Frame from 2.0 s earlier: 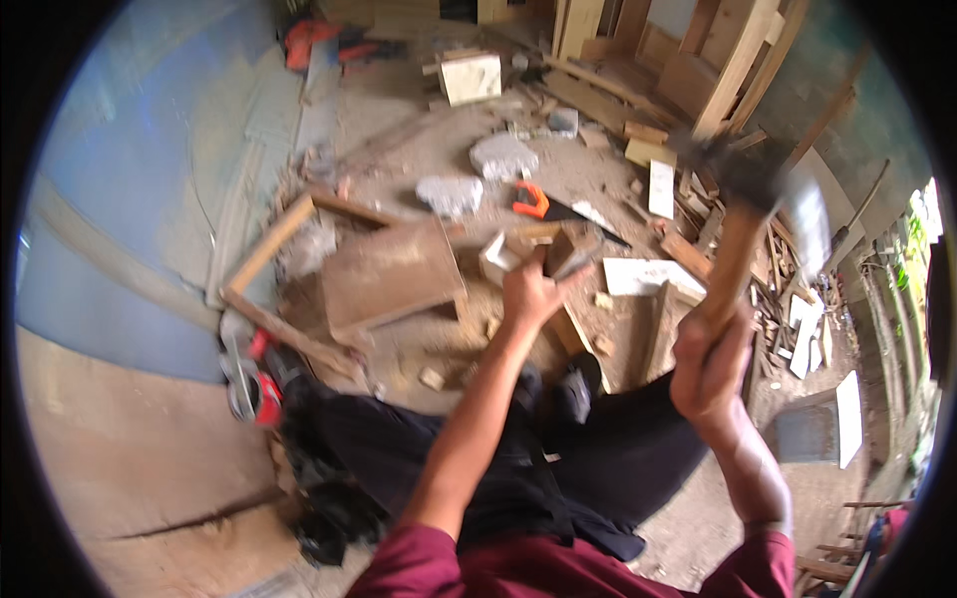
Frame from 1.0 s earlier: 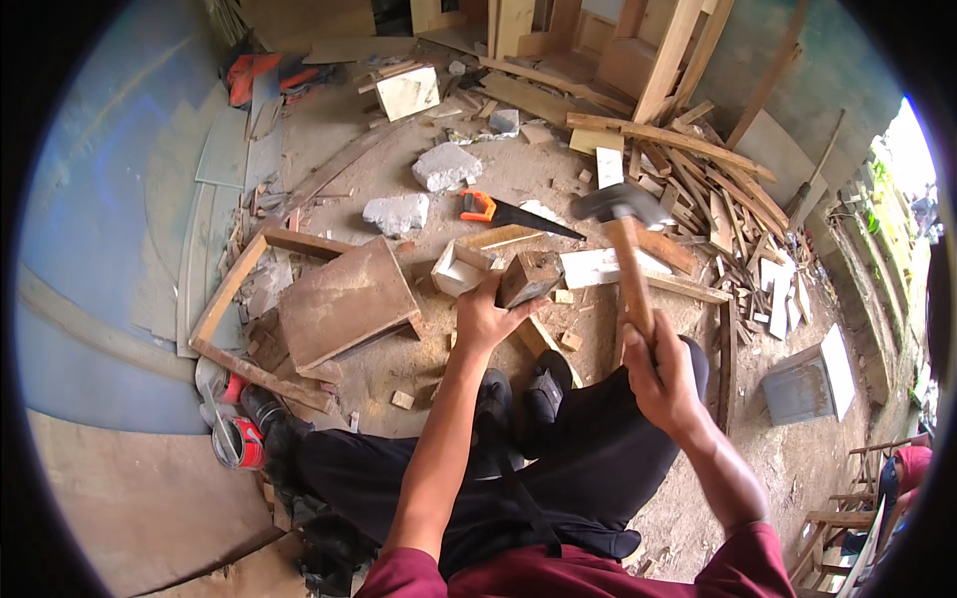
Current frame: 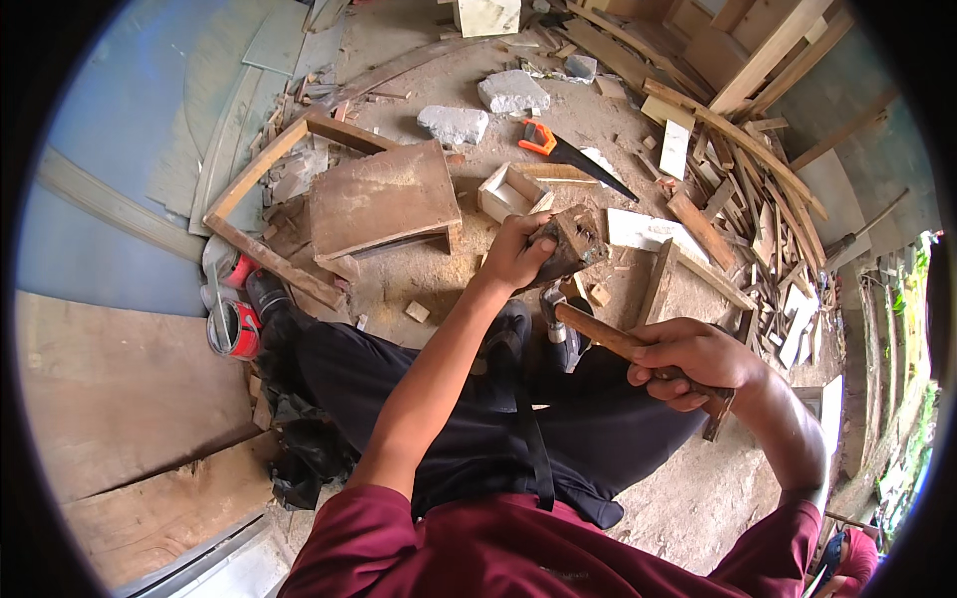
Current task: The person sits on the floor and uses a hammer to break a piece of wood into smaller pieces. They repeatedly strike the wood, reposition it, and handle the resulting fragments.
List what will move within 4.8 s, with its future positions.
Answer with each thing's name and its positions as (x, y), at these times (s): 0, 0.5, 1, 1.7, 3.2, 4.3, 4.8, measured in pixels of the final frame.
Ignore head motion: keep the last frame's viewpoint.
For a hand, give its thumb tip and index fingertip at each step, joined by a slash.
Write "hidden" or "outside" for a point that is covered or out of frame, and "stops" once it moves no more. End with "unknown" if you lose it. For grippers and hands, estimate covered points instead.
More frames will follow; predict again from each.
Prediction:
claw hammer with wooden handle: (616, 341) (608, 341) (608, 333) (555, 274) (587, 275) (607, 313) (607, 313)
long weathered beam with dark painted side: (559, 250) (548, 254) (559, 227) (508, 190) (389, 242) (367, 272) (457, 232)
left hand: (555, 246)/(566, 231) (539, 254)/(553, 235) (549, 216)/(564, 210) (484, 143)/(502, 156) (364, 226)/(359, 227) (318, 265)/(304, 253) (381, 230)/(366, 229)
right hand: (638, 360)/(628, 366) (640, 358)/(631, 367) (617, 358)/(625, 373) (552, 297)/(550, 293) (578, 275)/(583, 290) (477, 317)/(499, 254) (512, 303)/(532, 269)

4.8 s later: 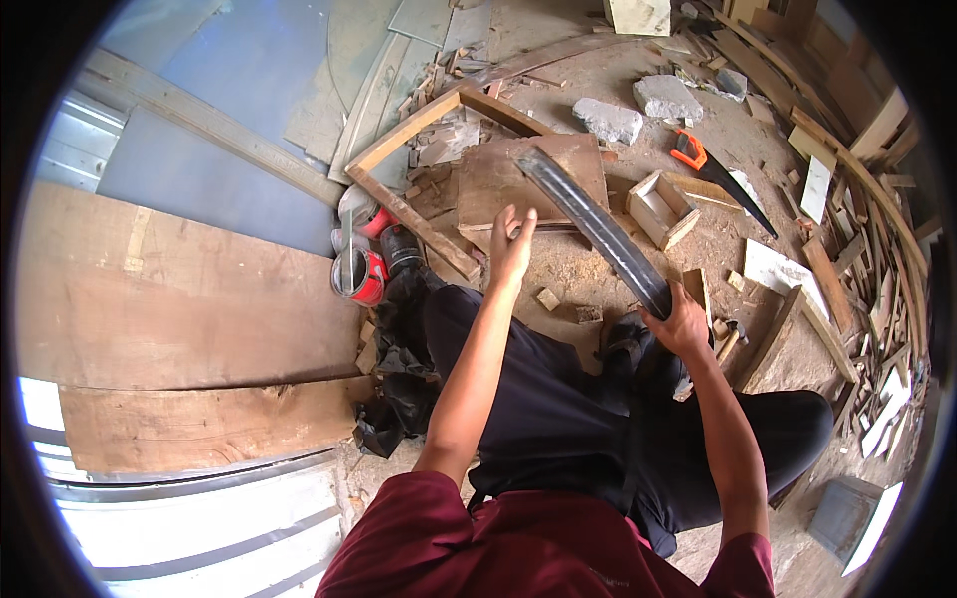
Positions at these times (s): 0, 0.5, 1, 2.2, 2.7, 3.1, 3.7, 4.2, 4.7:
claw hammer with wooden handle: (728, 347) (728, 347) (728, 347) (722, 342) (728, 284) (688, 281) (740, 289) (774, 320) (750, 310)
long weathered beam with dark painted side: (601, 229) (577, 192) (569, 179) (578, 187) (571, 194) (562, 204) (612, 224) (629, 233) (589, 230)
left hand: (528, 212)/(512, 208) (528, 269)/(518, 267) (527, 273)/(523, 273) (555, 198)/(549, 160) (555, 213)/(539, 177) (556, 226)/(532, 186) (550, 241)/(534, 210) (555, 228)/(553, 206) (517, 232)/(531, 214)
right hand: (641, 312)/(666, 282) (625, 258)/(637, 218) (623, 226)/(635, 196) (714, 335)/(719, 350) (708, 279)/(719, 289) (665, 256)/(667, 268) (682, 227)/(676, 246) (705, 253)/(698, 257) (686, 244)/(679, 255)

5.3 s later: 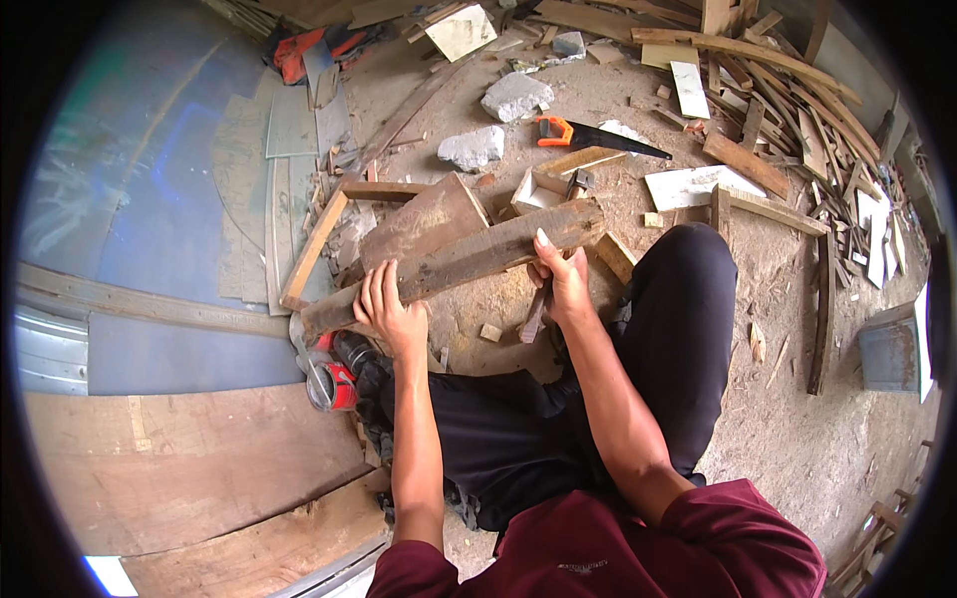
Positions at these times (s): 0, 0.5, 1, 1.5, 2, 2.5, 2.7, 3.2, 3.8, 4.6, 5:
claw hammer with wooden handle: (552, 272) (550, 285) (537, 303) (569, 286) (654, 240) (663, 264) stops
long weathered beam with dark painted side: (456, 265) (460, 271) (465, 276) (472, 279) (426, 188) (371, 234) (357, 247) (397, 244) (423, 240) (439, 264) (424, 251)
short pale wooden block: (615, 257) (615, 257) (615, 257) (615, 257) (615, 257) (611, 224) (539, 180) (451, 304) (477, 299) (494, 301) (500, 289)
left hand: (404, 300)/(393, 261) (422, 305)/(415, 262) (436, 300)/(435, 260) (454, 304)/(443, 279) (429, 257)/(416, 248) (356, 264)/(383, 251) (344, 255)/(374, 244) (360, 215)/(393, 207) (403, 214)/(412, 218) (425, 228)/(436, 230) (419, 224)/(415, 229)
right hand: (540, 234)/(548, 244) (542, 227)/(548, 236) (566, 227)/(564, 236) (591, 228)/(582, 250) (647, 247)/(659, 228) (601, 231)/(622, 231) (545, 158)/(545, 154) (454, 249)/(450, 238) (464, 285)/(459, 254) (466, 278)/(457, 277) (476, 301)/(473, 243)

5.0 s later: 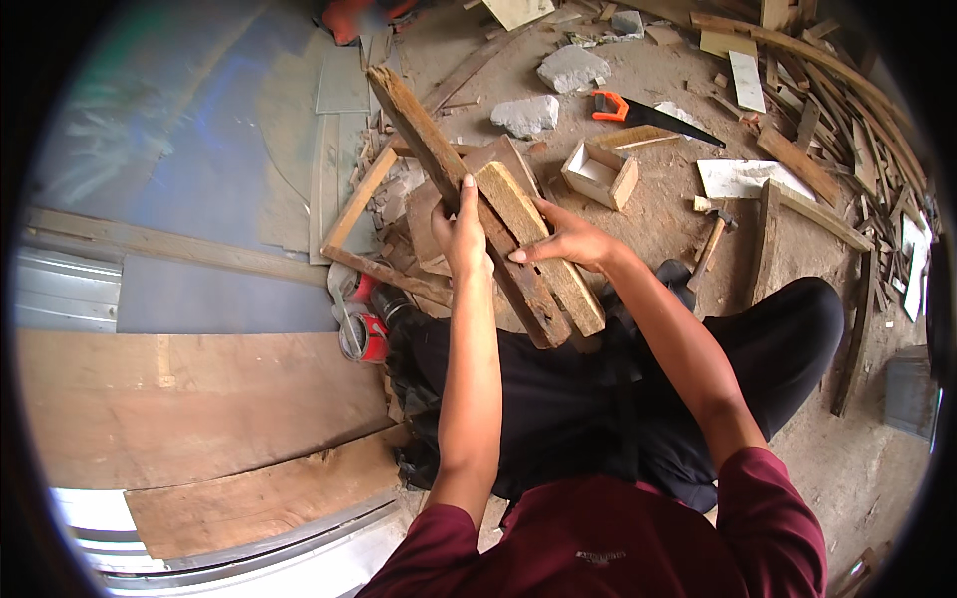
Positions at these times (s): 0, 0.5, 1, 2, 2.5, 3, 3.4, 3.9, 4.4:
long weathered beam with dark painted side: (468, 206) (452, 195) (445, 208) (420, 242) (426, 234) (412, 216) (389, 185) (396, 175) (393, 190)
short pale wooden block: (541, 247) (543, 242) (523, 242) (489, 231) (486, 228) (490, 228) (483, 212) (486, 215) (473, 226)
left hand: (465, 178)/(461, 185) (459, 184)/(444, 191) (438, 192)/(454, 180) (388, 201)/(407, 196) (397, 194)/(417, 189) (402, 202)/(415, 187) (408, 194)/(413, 170) (446, 211)/(420, 182) (435, 219)/(434, 187)
right hand: (516, 259)/(518, 204) (529, 265)/(520, 204) (496, 255)/(509, 208) (509, 209)/(513, 219) (512, 268)/(518, 220) (515, 290)/(517, 233) (500, 280)/(504, 201) (495, 284)/(502, 217) (495, 283)/(504, 226)

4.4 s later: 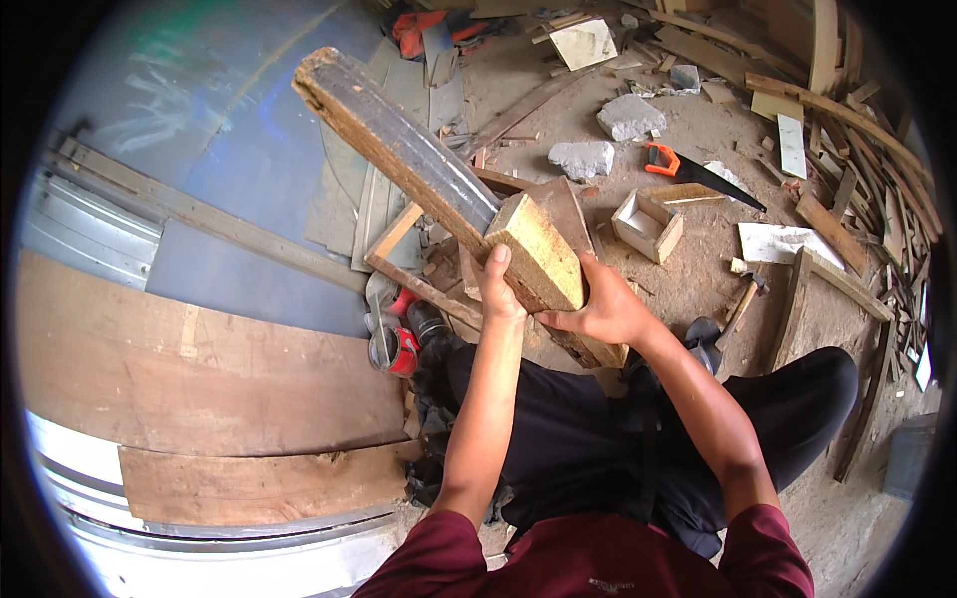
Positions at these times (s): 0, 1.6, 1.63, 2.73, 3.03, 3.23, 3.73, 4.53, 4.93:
long weathered beam with dark painted side: (464, 212) (578, 242) (572, 244) (552, 252) stops
short pale wooden block: (543, 262) (526, 275) (522, 277) (524, 244) stops
left hand: (502, 248)/(501, 217) (566, 273)/(567, 227) (565, 273)/(567, 230) (455, 262)/(465, 273) (469, 265)/(476, 271) (468, 266)/(476, 271) stops
right hand: (548, 318)/(562, 265) (712, 333)/(730, 351) (712, 333)/(730, 350) (576, 222)/(591, 213) (577, 224)/(590, 219) stops

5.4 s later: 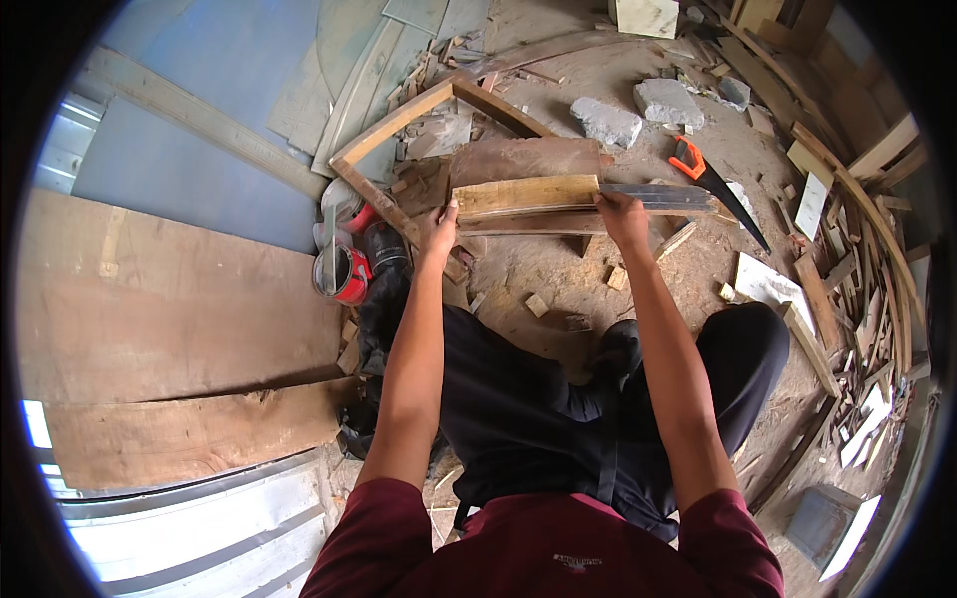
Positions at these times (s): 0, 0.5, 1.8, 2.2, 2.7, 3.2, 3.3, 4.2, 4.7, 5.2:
long weathered beam with dark painted side: (568, 214) (575, 206) (596, 199) (595, 211) (596, 219) (594, 207) (594, 204) (580, 199) (587, 201) (582, 206)
short pale wooden block: (525, 196) (522, 193) (519, 192) (522, 201) (524, 208) (520, 206) (521, 204) (507, 195) (509, 198) (503, 205)
hand saw with orange handle: (718, 187) (718, 187) (718, 187) (718, 187) (721, 193) (747, 181) (759, 177) (752, 283) (703, 264) (694, 258)
left hand: (459, 201)/(454, 207) (440, 195)/(428, 196) (572, 220)/(555, 168) (572, 229)/(553, 182) (572, 239)/(552, 193) (581, 229)/(560, 184) (582, 227)/(561, 181) (561, 225)/(544, 173) (605, 227)/(591, 179) (606, 228)/(590, 189)
right hand: (596, 195)/(603, 191) (656, 198)/(653, 203) (695, 299)/(694, 303) (721, 220)/(721, 222) (681, 187)/(683, 166) (747, 167)/(756, 159) (769, 170)/(779, 164) (732, 307)/(731, 304) (688, 313)/(708, 310) (704, 337)/(707, 350)

